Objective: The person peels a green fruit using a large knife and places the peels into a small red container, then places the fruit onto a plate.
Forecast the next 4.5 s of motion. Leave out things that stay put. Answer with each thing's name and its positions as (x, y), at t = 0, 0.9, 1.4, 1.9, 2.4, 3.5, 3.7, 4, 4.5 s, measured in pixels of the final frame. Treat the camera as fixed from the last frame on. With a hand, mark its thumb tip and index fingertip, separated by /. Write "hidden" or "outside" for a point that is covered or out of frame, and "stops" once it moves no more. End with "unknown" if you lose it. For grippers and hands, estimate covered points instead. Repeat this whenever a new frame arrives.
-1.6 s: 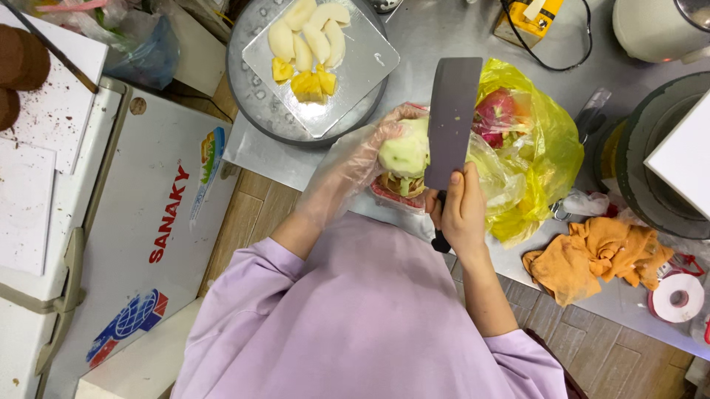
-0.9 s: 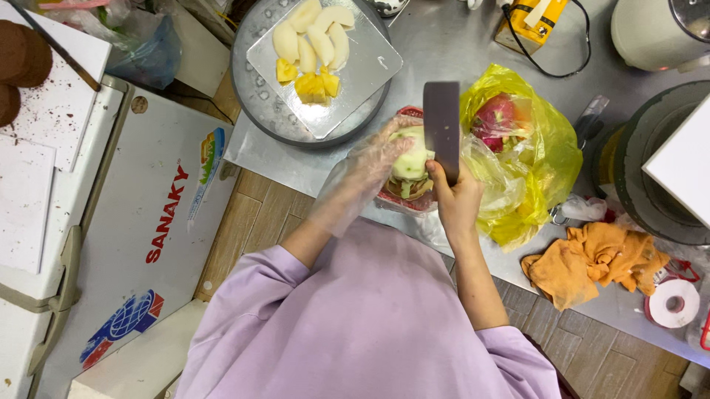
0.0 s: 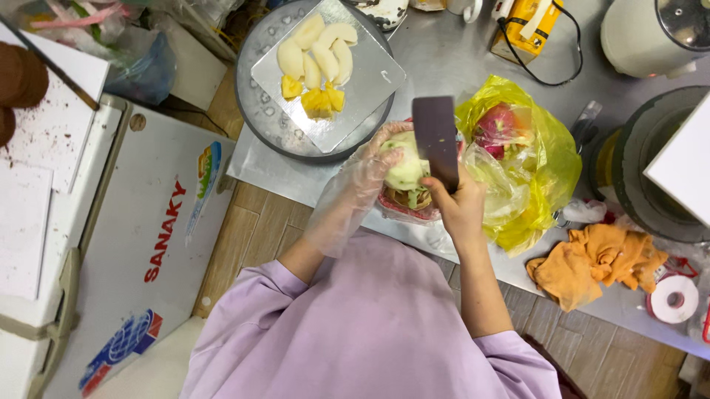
large cleaver knife with black handle: (437, 146) (448, 154) (434, 153) (387, 110) (508, 221) (592, 239) (605, 242) (610, 238) (508, 250)
peeled pale green fruit: (404, 161) (326, 118) (271, 135) (274, 131) (300, 135) (476, 249) (478, 249) (484, 246) (465, 197)
small cream cloth: hidden hidden hidden hidden hidden (560, 227) (563, 223) (556, 226) (549, 246)
left hand: (402, 151)/(413, 128) (299, 94)/(338, 88) (277, 167)/(268, 95) (276, 160)/(282, 111) (303, 172)/(293, 112) (457, 262)/(481, 241) (455, 251)/(476, 238) (461, 241)/(483, 231) (444, 191)/(466, 177)
right hand: (424, 178)/(432, 175) (408, 169)/(429, 171) (416, 165)/(413, 175) (311, 154)/(375, 132) (462, 210)/(484, 179) (549, 233)/(547, 244) (556, 232)/(553, 241) (556, 236)/(550, 244) (526, 287)/(539, 263)

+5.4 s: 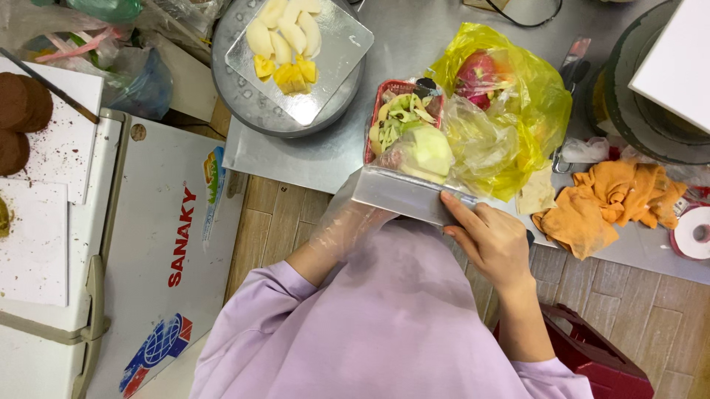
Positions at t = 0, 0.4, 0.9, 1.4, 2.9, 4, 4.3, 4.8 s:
large cleaver knife with black handle: (422, 201) (526, 193) (587, 193) (522, 156) (343, 69) outside (311, 21) (330, 22)
peeled pale green fruit: (423, 154) (415, 152) (423, 171) (444, 192) (244, 82) outside hidden hidden
left hand: (382, 145)/(414, 132) (387, 134)/(415, 123) (434, 206)/(466, 170) (443, 220)/(457, 163) (264, 114)/(259, 72) outside outside outside
right hand: (442, 231)/(447, 194) (503, 235)/(539, 183) (562, 215)/(558, 207) (480, 214)/(488, 156) (363, 103)/(373, 95) (311, 32)/(317, 29) (315, 36)/(321, 28) (327, 42)/(331, 33)

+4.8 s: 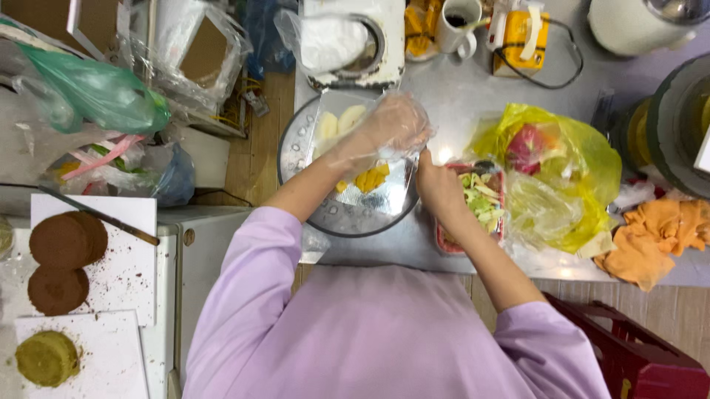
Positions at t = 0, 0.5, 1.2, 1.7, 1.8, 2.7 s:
large cleaver knife with black handle: (424, 149) (424, 148) (502, 225) (465, 123) (468, 108) (456, 124)
peeled pale green fruit: hidden hidden (430, 132) (431, 143) (430, 141) (392, 182)
left hand: (431, 130)/(409, 135) (428, 131)/(412, 138) (417, 154)/(437, 125) (441, 168)/(426, 144) (427, 160)/(415, 132) (377, 193)/(388, 147)
right hand: (423, 169)/(427, 159) (422, 169)/(426, 162) (502, 252)/(502, 258) (459, 146)/(457, 147) (443, 137)/(452, 140) (437, 147)/(446, 144)

